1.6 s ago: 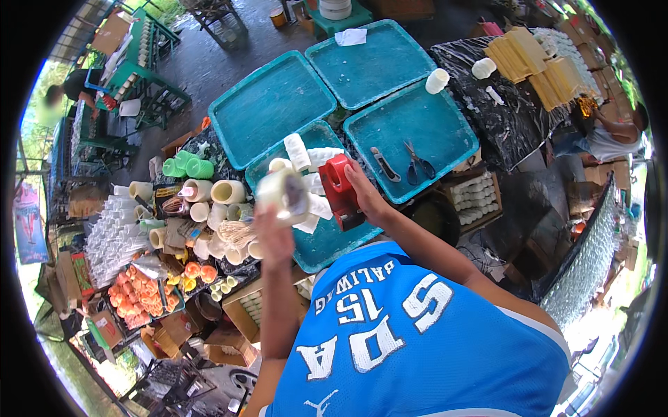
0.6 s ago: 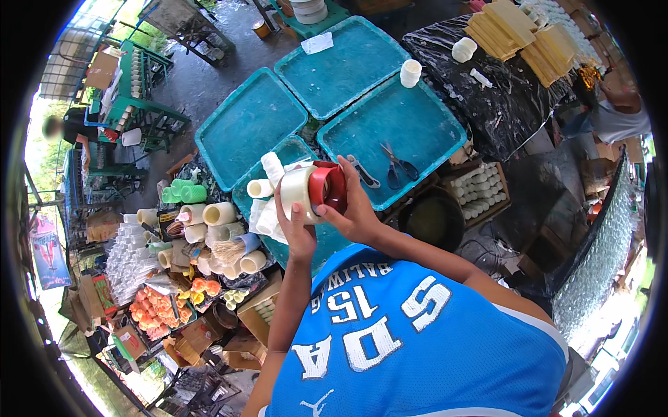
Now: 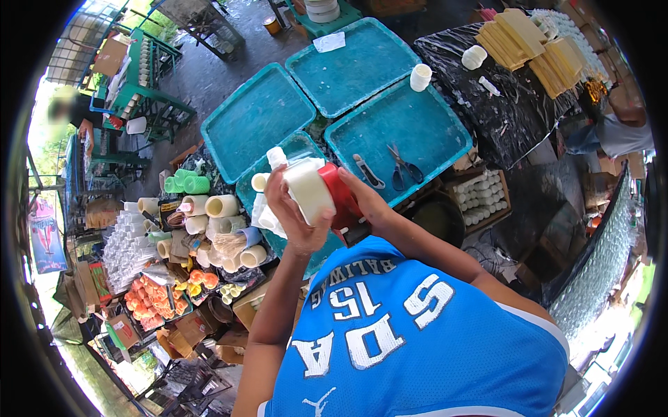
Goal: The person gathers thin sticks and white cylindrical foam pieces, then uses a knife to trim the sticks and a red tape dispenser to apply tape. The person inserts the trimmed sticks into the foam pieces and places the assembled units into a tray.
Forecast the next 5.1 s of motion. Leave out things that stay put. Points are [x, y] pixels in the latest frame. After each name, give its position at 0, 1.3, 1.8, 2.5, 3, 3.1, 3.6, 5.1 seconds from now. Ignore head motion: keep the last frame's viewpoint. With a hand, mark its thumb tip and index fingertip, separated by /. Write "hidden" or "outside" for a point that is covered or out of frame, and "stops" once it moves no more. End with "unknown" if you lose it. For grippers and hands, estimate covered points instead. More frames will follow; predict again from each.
clear tape roll: [309, 193] [308, 228] [309, 217] [321, 224] [329, 210] [331, 198] [495, 122] [515, 110]
red tape dispenser: [341, 198] [348, 236] [346, 238] [341, 249] [352, 242] [356, 227] [478, 124] [501, 119]
left hand: [325, 207]/[271, 172] [308, 233]/[313, 196] [305, 205]/[313, 187] [311, 213]/[325, 199] [313, 187]/[320, 170] [310, 176]/[322, 164] [316, 232]/[319, 237] [308, 274]/[288, 269]
right hand: [341, 171]/[324, 176] [313, 190]/[299, 208] [322, 206]/[308, 212] [335, 188]/[312, 204] [364, 186]/[327, 201] [361, 196]/[335, 199] [486, 123]/[480, 121] [456, 164]/[456, 169]

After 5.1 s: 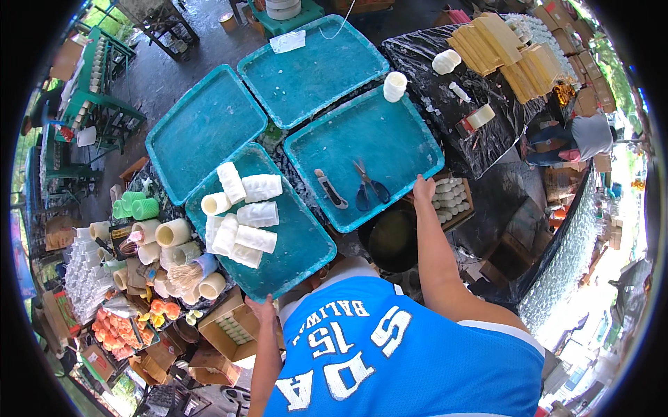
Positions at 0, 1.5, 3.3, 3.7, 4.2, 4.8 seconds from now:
teal plastic tray: [260, 221] [277, 217] [274, 226] stops
left hand: [269, 296]/[247, 292] [279, 293]/[257, 285] [252, 156]/[241, 142] [260, 161]/[254, 148] [261, 162]/[258, 157] [258, 159]/[256, 154]
right hand: [416, 172]/[416, 177] [312, 133]/[301, 122] [316, 129]/[314, 118] [316, 124]/[311, 111] stops

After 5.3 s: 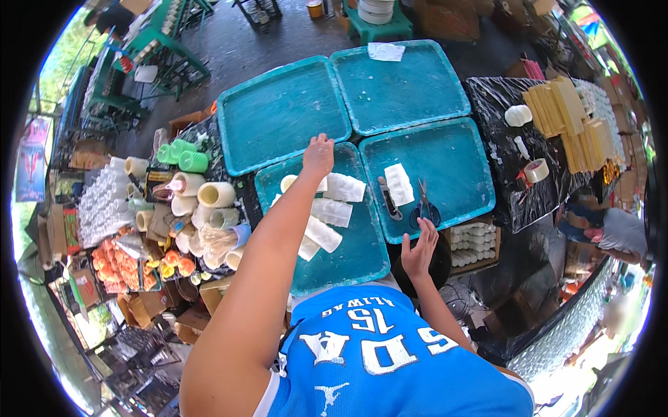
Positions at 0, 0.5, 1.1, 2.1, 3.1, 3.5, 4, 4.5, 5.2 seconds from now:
bunch of thin sticks: hidden hidden hidden hidden hidden hidden [222, 240] [223, 242] [227, 214]
left hand: [329, 151]/[329, 145] [282, 197]/[280, 185] [294, 265]/[280, 257] [222, 236]/[216, 221] [189, 250]/[190, 251] [214, 242]/[216, 240] [220, 254]/[221, 246] [231, 247]/[225, 246] [230, 241]/[221, 242]
right hand: [407, 233]/[419, 217] [390, 230]/[394, 214] [351, 191]/[352, 171] [349, 246]/[348, 241] [339, 249]/[337, 245] [297, 250]/[294, 244] [234, 248]/[232, 244] [230, 245]/[234, 241] [225, 191]/[222, 208]

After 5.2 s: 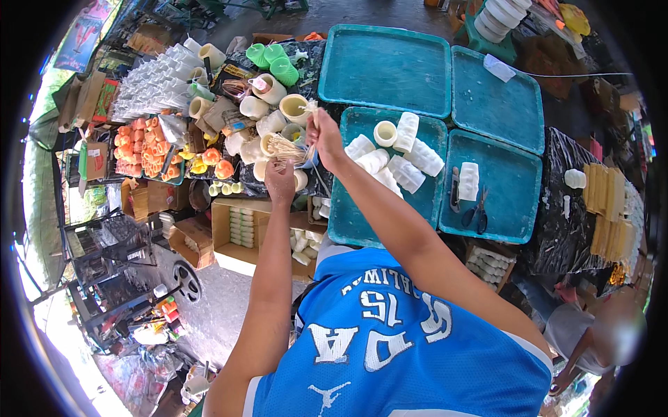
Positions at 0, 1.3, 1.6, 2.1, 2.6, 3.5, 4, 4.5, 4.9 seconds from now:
white ribbed cylinder: [385, 133] [385, 133] [385, 133] [385, 133] [372, 132] [398, 225] [399, 227] [406, 225] [402, 228]
bunch of thin sticks: [311, 130] [375, 204] [389, 212] [445, 204] [452, 203] [434, 223] [432, 231] [446, 226] [435, 237]
left hand: [290, 160]/[277, 157] [368, 176]/[378, 181] [383, 180]/[395, 177] [398, 149]/[396, 126] [371, 136]/[368, 122] [410, 223]/[411, 209] [415, 228]/[417, 219] [419, 230]/[419, 212] [408, 232]/[418, 216]
right hand: [321, 108]/[309, 122] [395, 241]/[388, 221] [400, 199]/[393, 197] [442, 188]/[437, 190] [447, 198]/[440, 202] [429, 226]/[432, 219] [429, 237]/[427, 236] [430, 229]/[431, 223] [426, 246]/[430, 226]

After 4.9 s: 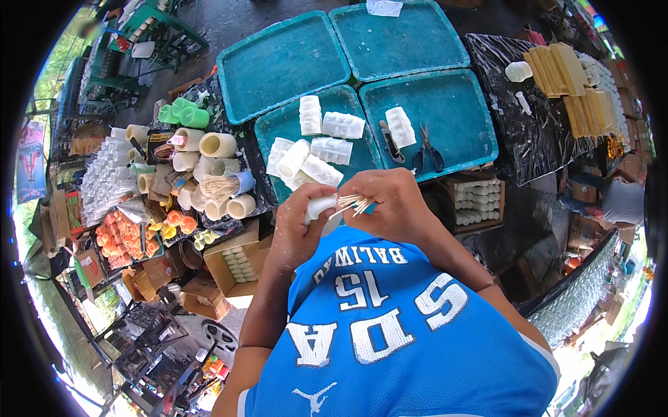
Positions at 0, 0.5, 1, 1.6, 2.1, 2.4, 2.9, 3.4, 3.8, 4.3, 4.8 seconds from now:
white ribbed cylinder: [323, 208] [325, 214] [327, 211] [326, 212] [325, 213] [297, 189] [298, 194] [307, 194] [311, 197] stops
bunch of thin sticks: [353, 203] [350, 210] [354, 207] [344, 215] [364, 169] [382, 143] [332, 204] [341, 199] [343, 197] [348, 198] [349, 200]
left hand: [330, 209]/[331, 190] [343, 224]/[336, 192] [348, 231]/[333, 189] [351, 229]/[337, 190] [329, 219]/[316, 196] [279, 184]/[292, 173] [286, 185]/[302, 170] [293, 186]/[308, 173] stops
right hand: [347, 216]/[341, 195] [345, 222]/[346, 202] [356, 211]/[344, 203] [349, 215]/[339, 208] [354, 167]/[346, 166] [355, 144]/[363, 148] [317, 207]/[320, 204] [324, 203]/[328, 202] [328, 202]/[331, 201] [318, 203]/[324, 197] [326, 201]/[330, 199]

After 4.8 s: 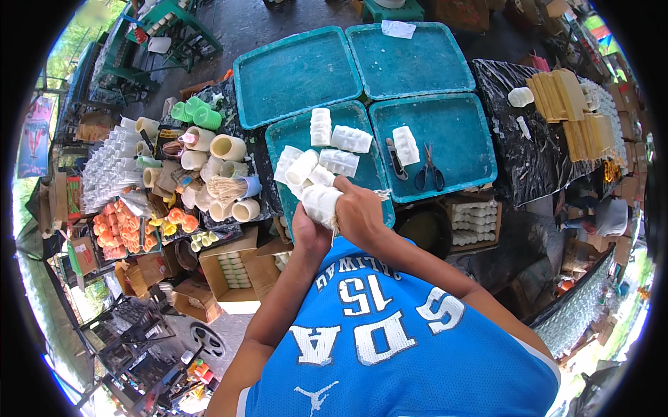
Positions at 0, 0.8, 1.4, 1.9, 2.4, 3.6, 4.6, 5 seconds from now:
white ribbed cylinder: [323, 204] [318, 209] [316, 202] [316, 190] [316, 190] [315, 204] [305, 216] [340, 196]
bunch of thin sticks: [355, 211] [353, 212] [350, 209] [361, 218] [373, 219] [363, 195] [341, 230] [382, 209]
left hand: [305, 194]/[320, 181] [305, 197]/[320, 186] [290, 195]/[307, 181] [284, 186]/[279, 177] [277, 181]/[293, 171] [288, 194]/[295, 184] [296, 207]/[309, 198] [325, 188]/[330, 183]
right hand: [333, 210]/[337, 208] [331, 213]/[334, 213] [326, 212]/[325, 199] [344, 214]/[348, 208] [353, 212]/[357, 207] [340, 199]/[347, 191] [325, 213]/[333, 210] [338, 208]/[359, 199]

